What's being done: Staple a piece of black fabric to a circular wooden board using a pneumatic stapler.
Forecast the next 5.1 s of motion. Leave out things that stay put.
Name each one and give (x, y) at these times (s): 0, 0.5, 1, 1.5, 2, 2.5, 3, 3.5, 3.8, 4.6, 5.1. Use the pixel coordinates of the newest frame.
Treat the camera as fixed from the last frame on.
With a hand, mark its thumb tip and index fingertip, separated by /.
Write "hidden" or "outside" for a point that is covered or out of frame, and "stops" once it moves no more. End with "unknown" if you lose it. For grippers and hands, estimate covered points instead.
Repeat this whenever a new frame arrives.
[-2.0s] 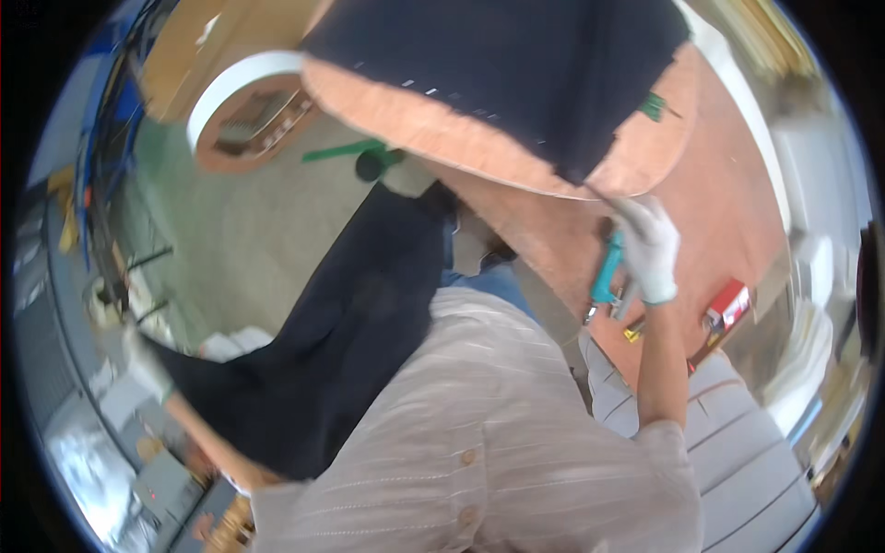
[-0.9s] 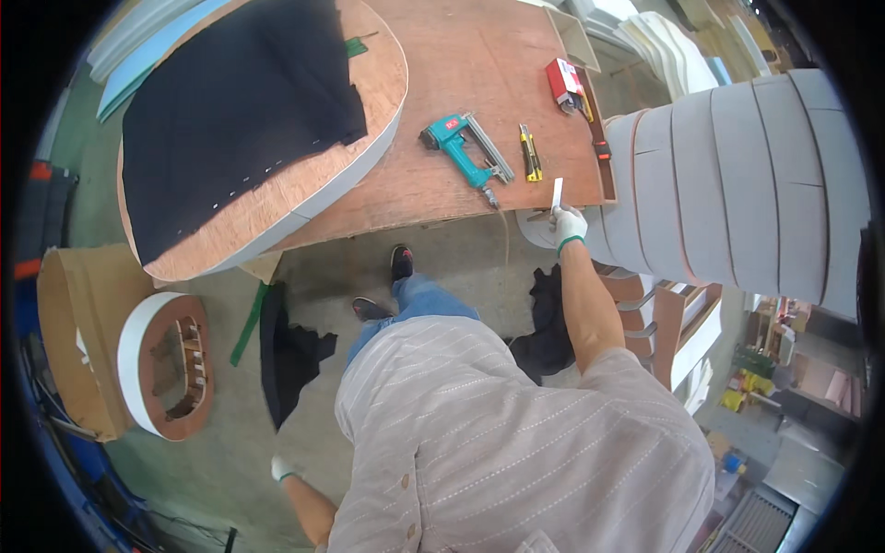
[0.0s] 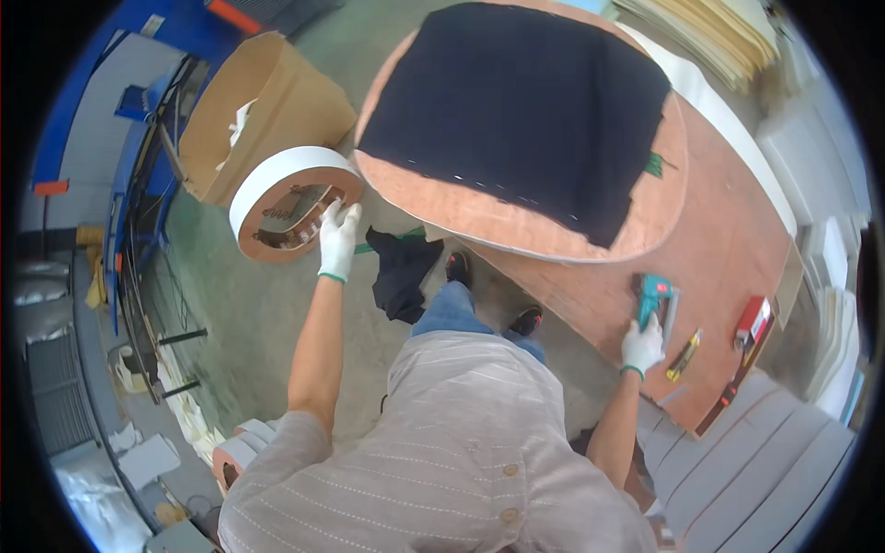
round wooden board with white rim: (520, 135) (521, 144) (527, 122) (529, 125) (533, 134) (524, 156) (525, 176) (516, 147) (516, 147) (516, 147) (472, 143)
black fabric sheet: (519, 113) (501, 109) (505, 95) (502, 100) (513, 109) (516, 135) (532, 139) (521, 98) (521, 98) (521, 98) (466, 127)
left hand: (354, 206)/(338, 202) (388, 98)/(384, 95) (384, 124)/(387, 123) (416, 59)/(390, 46) (459, 23)/(455, 25) (417, 57)/(421, 59) (425, 81)/(412, 51) (394, 268)/(398, 262) (412, 296)/(423, 292) (364, 288)/(370, 284) (331, 128)/(320, 108)
right hand: (633, 323)/(652, 313) (645, 264)/(639, 265) (667, 221)/(665, 233) (613, 254)/(621, 266) (511, 246)/(509, 250) (514, 264)/(523, 277) (492, 239)/(492, 247) (430, 368)/(428, 368) (422, 405)/(423, 403) (410, 397)/(415, 402) (459, 271)/(490, 280)

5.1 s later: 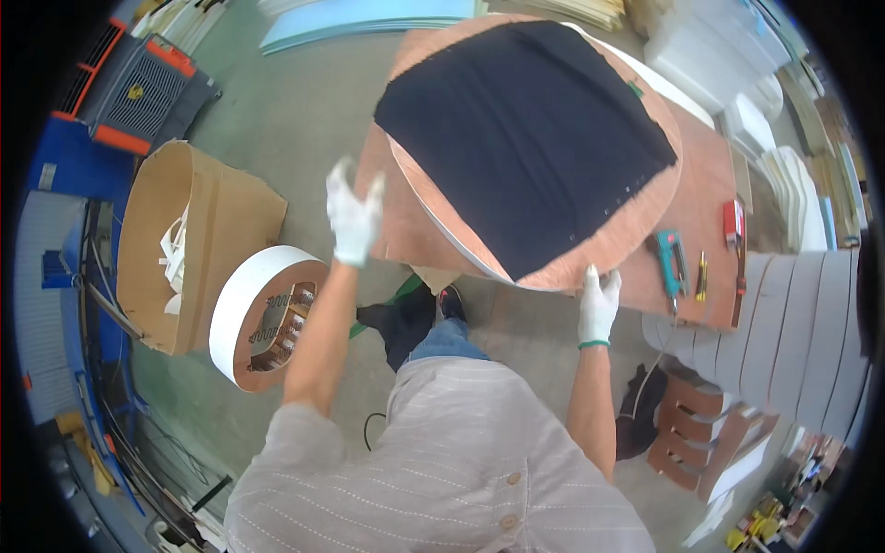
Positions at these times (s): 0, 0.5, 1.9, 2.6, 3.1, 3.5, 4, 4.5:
black fabric sheet: (526, 138) (524, 144) (532, 129) (531, 131) (539, 135) (546, 139) (531, 140) (517, 133)
teal pneumatic stapler: (669, 263) (669, 263) (669, 263) (669, 263) (669, 263) (668, 252) (690, 268) (605, 273)
left hand: (388, 178)/(353, 161) (420, 60)/(395, 60) (517, 219)/(526, 217) (520, 242)/(535, 230) (509, 244)/(527, 240) (500, 251)/(521, 242) (501, 257)/(530, 250) (521, 271)/(538, 246)
right hand: (593, 270)/(610, 265) (577, 274)/(598, 261) (559, 231)/(562, 225) (545, 248)/(542, 240) (613, 302)/(627, 291) (657, 274)/(671, 252) (682, 263)/(681, 269) (587, 279)/(594, 279)

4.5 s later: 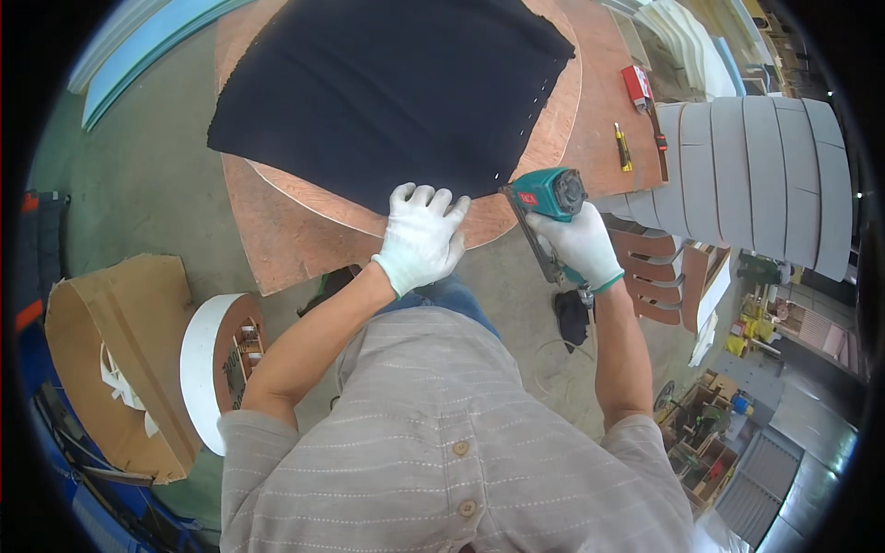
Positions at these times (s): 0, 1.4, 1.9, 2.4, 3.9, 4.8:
round wooden board with white rim: (404, 100) (404, 100) (404, 100) (395, 102) (442, 106) (442, 106)
black fabric sheet: (394, 90) (381, 100) (384, 77) (392, 82) (470, 103) (445, 108)
teal pneumatic stapler: (548, 207) (478, 209) (547, 211) (572, 178) (609, 171) (609, 171)
left hand: (457, 235)/(463, 200) (395, 244)/(402, 218) (319, 157)/(302, 119) (256, 30)/(239, 43) (482, 207)/(485, 189) (300, 238)/(294, 230)
right hand: (530, 218)/(533, 211) (470, 232)/(482, 222) (522, 218)/(529, 208) (556, 168)/(557, 174) (594, 151)/(601, 143) (527, 215)/(522, 192)

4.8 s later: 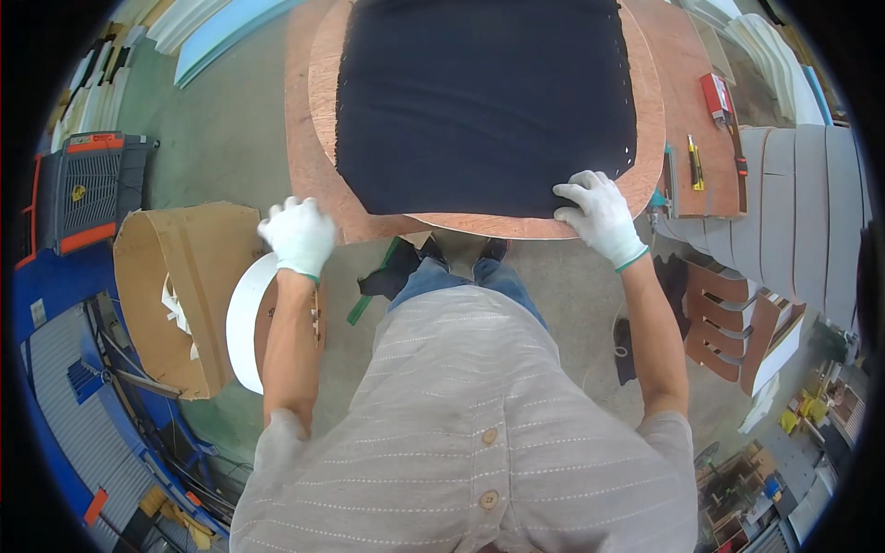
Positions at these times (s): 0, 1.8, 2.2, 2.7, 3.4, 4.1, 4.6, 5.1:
black fabric sheet: (484, 97) (495, 85) (501, 84) (490, 90) (482, 96) (469, 85) (473, 91) (480, 88)
teal pneumatic stapler: (664, 187) (664, 187) (659, 166) (708, 183) (596, 223) (552, 210) stops
left hand: (330, 205)/(326, 197) (514, 212)/(528, 201) (501, 221)/(522, 203) (497, 230)/(523, 204) (508, 238)/(529, 211) (482, 215)/(514, 192) (403, 221)/(408, 202) (422, 190)/(426, 181)
right hand: (562, 216)/(559, 191) (578, 227)/(568, 211) (634, 190)/(660, 172) (698, 178)/(697, 188) (585, 242)/(598, 238) (543, 234)/(556, 229) stops

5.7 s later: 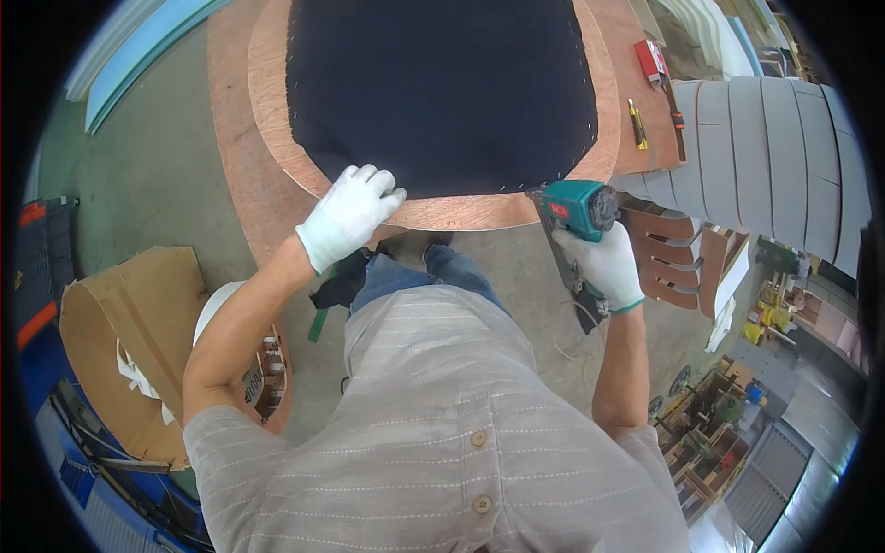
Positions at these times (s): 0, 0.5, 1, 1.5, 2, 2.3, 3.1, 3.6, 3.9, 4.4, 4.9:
round wooden board with white rim: (436, 86) (436, 86) (436, 86) (436, 86) (436, 86) (426, 85) (405, 91) (397, 94) stops
black fabric sheet: (440, 80) (438, 84) (440, 85) (444, 77) (444, 77) (421, 85) (385, 99) (374, 94) (383, 89) (375, 77) (372, 70)
teal pneumatic stapler: (578, 221) (514, 198) (468, 200) (620, 227) (634, 153) (603, 136) stops
left hand: (380, 214)/(399, 196) (381, 219)/(398, 197) (375, 229)/(394, 205) (368, 204)/(379, 176) (291, 121)/(255, 104) outside (190, 123)/(189, 145) (471, 244)/(462, 215) (464, 262)/(463, 251) (458, 207)/(444, 183) (438, 176)/(439, 175)
right hand: (555, 232)/(559, 220) (508, 224)/(518, 215) (468, 232)/(475, 214) (601, 226)/(602, 225) (612, 161)/(631, 151) (620, 173)/(609, 161) (568, 22)/(551, 24) (525, 156)/(514, 142) (496, 183)/(483, 167) (478, 179)/(479, 173) (471, 171)/(475, 160)

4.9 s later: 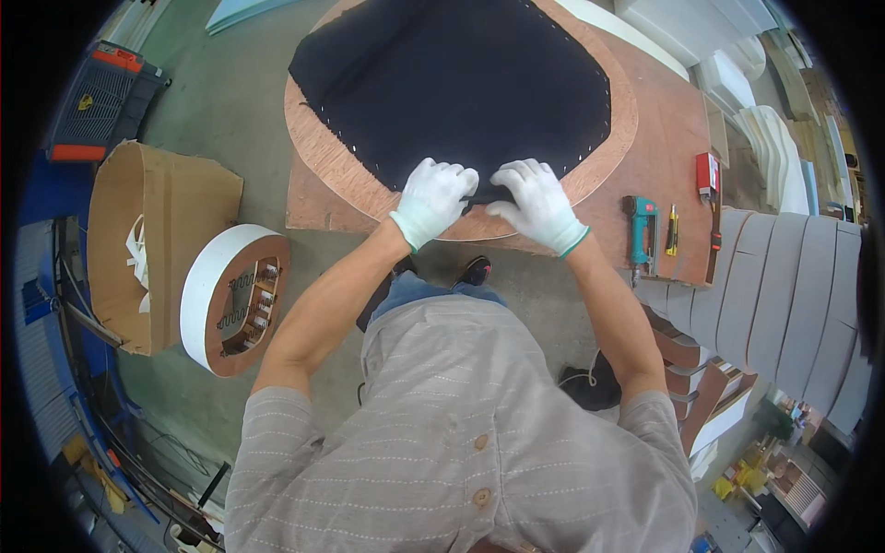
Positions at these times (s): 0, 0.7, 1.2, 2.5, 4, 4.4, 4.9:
black fabric sheet: (456, 91) (454, 94) (453, 100) (455, 101) stops
left hand: (467, 194)/(467, 192) (456, 204)/(460, 200) (459, 196)/(465, 187) (458, 208)/(467, 203) (475, 250)/(476, 205) (487, 257)/(478, 212) (489, 244)/(497, 204)
right hand: (496, 199)/(502, 190) (493, 208)/(497, 208) (498, 199)/(499, 201) (510, 218)/(515, 205) (510, 214)/(500, 200) (510, 220)/(499, 204) (609, 242)/(633, 221)

